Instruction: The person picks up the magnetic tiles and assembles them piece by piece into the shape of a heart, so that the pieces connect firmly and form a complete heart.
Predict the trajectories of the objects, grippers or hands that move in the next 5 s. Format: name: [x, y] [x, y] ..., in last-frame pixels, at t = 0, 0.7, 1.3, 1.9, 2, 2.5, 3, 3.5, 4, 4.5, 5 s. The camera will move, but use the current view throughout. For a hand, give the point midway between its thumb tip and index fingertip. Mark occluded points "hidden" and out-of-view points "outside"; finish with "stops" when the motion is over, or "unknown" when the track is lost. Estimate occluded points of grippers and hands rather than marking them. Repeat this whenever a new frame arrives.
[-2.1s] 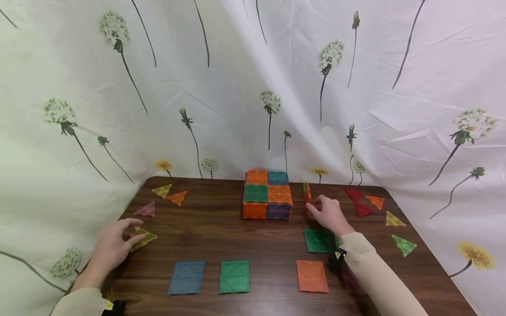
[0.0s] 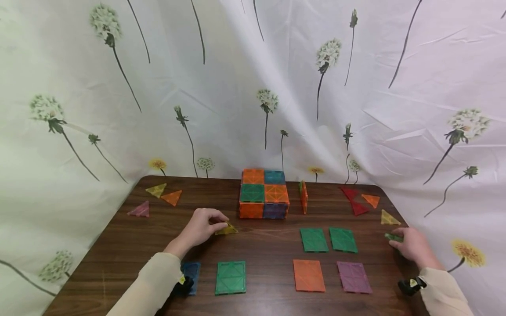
yellow triangle tile: [228, 229] [233, 231] [238, 231] [247, 233] [248, 233] [251, 234] [254, 235] stops
light green triangle tile: [393, 237] [392, 245] [365, 228] [321, 222] [313, 222] [274, 227] [264, 230] stops
left hand: [218, 224] [223, 225] [229, 225] [238, 226] [239, 226] [242, 228] stops
right hand: [381, 237] [375, 238] [350, 225] [304, 222] [297, 222] [268, 227] [259, 228] [266, 228] [313, 215] [347, 211] [345, 210]

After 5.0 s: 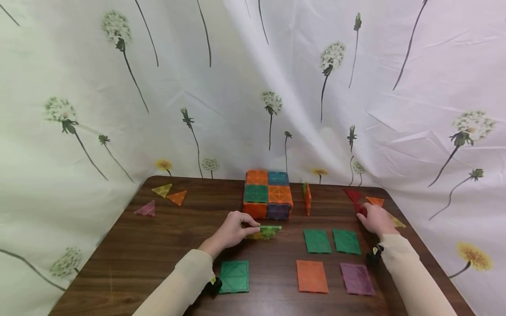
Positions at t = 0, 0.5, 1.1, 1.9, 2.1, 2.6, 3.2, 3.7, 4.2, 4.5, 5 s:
yellow triangle tile: [260, 235] [260, 235] [260, 235] [260, 235] [260, 235] [260, 235] [261, 235] [260, 235] [260, 235] [259, 231] [292, 192]
light green triangle tile: [270, 231] [270, 231] [271, 230] [270, 230] [270, 230] [271, 230] [270, 230] [270, 231] [269, 232] [273, 229] [304, 195]
red triangle tile: [361, 210] [363, 214] [362, 218] [322, 217] [312, 219] [291, 231] [280, 234] [280, 236] [279, 236] [285, 236] [314, 211]
left hand: [250, 229] [250, 229] [250, 229] [250, 228] [250, 228] [250, 229] [250, 228] [251, 228] [249, 228] [233, 222] [186, 206]
right hand: [349, 212] [352, 215] [352, 212] [315, 215] [305, 217] [287, 228] [276, 232] [271, 231] [269, 232] [275, 230] [306, 202]

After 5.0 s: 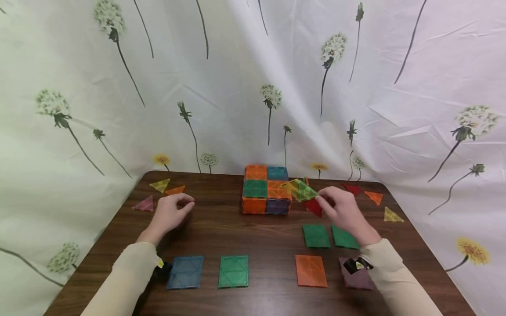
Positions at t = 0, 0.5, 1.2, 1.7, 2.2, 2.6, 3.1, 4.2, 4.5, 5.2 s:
yellow triangle tile: [291, 188] [323, 175] [319, 188] stops
light green triangle tile: [303, 190] [333, 180] [323, 188] stops
red triangle tile: [314, 207] [339, 195] hidden hidden hidden [322, 200] stops
purple triangle tile: [145, 205] hidden hidden hidden [149, 207] [151, 209] [174, 218] [216, 224] [223, 226] [241, 228]
yellow triangle tile: [391, 216] [391, 216] [391, 216] [391, 216] [391, 216] [391, 216] [391, 216] [386, 214] [380, 218] [336, 211]
left hand: [184, 202] [145, 202] [144, 207] [145, 208] [144, 207] [150, 210] [166, 212] [208, 217] [214, 219] [233, 221]
right hand: [305, 198] [331, 187] [317, 197] [315, 195] [314, 195] [316, 193] [342, 197] [372, 214] [369, 214] [324, 209]

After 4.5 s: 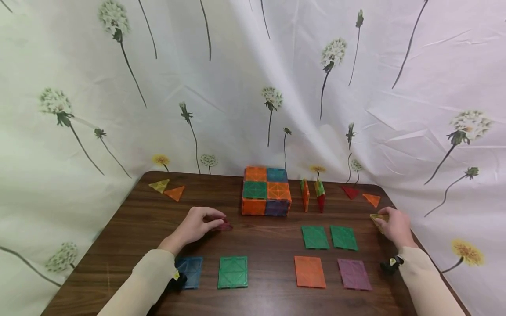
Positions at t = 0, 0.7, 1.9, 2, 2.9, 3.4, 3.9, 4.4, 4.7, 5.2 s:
purple triangle tile: [224, 226] [241, 229] [255, 229] stops
yellow triangle tile: [379, 219] [336, 212] [266, 223] stops
orange triangle tile: [372, 199] [372, 199] [372, 199] [372, 199] [372, 199] [372, 199] [370, 198] [369, 204] [370, 206] [372, 211]
left hand: [215, 219] [233, 222] [246, 223] stops
right hand: [367, 216] [324, 211] [260, 221] [259, 222] [289, 212] [338, 201] [356, 202] [359, 206] [360, 209] [359, 212]

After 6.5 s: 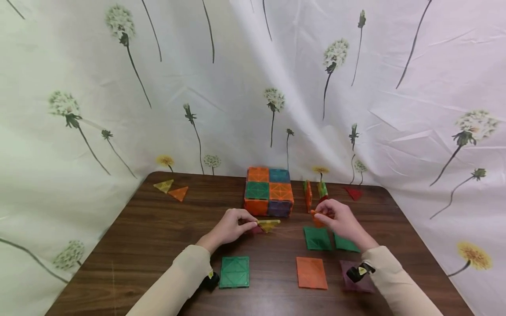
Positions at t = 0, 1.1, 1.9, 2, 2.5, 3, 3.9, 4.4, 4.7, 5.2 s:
purple triangle tile: [257, 230] [257, 230] [257, 230] [257, 230] [262, 217] [303, 188] [339, 186] stops
yellow triangle tile: [268, 225] [268, 225] [267, 226] [268, 225] [277, 216] [319, 190] [344, 190] stops
orange triangle tile: [318, 218] [278, 229] [278, 229] [278, 230] [289, 224] [326, 205] [347, 204] [342, 205] stops
orange triangle tile: [179, 193] [179, 193] [179, 193] [179, 193] [179, 193] [179, 193] [190, 204] [189, 204] [188, 206] [195, 213]
left hand: [247, 223] [247, 224] [247, 224] [247, 223] [230, 214] [188, 198] [178, 208] [178, 208] [178, 205] [186, 210]
right hand: [306, 214] [272, 225] [268, 225] [268, 225] [280, 219] [320, 198] [341, 195] [335, 198] [334, 198] [347, 191]

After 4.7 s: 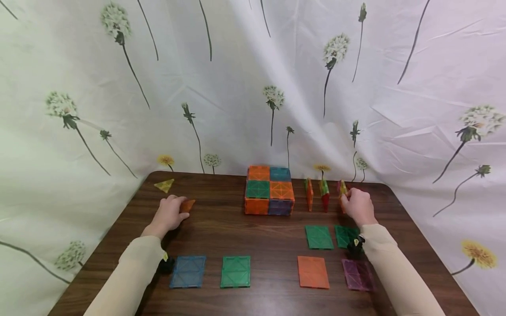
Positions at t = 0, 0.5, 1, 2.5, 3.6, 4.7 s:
orange triangle tile: [187, 206] [194, 214] [216, 220] [234, 230] [248, 230] [260, 226]
red triangle tile: [355, 191] [355, 191] [355, 192] [381, 206] [281, 229] [269, 230]
left hand: [178, 205] [186, 210] [208, 221] [224, 229] [238, 229] [254, 226]
right hand: [335, 196] [348, 189] [347, 196] [367, 205] [273, 225] [261, 231]

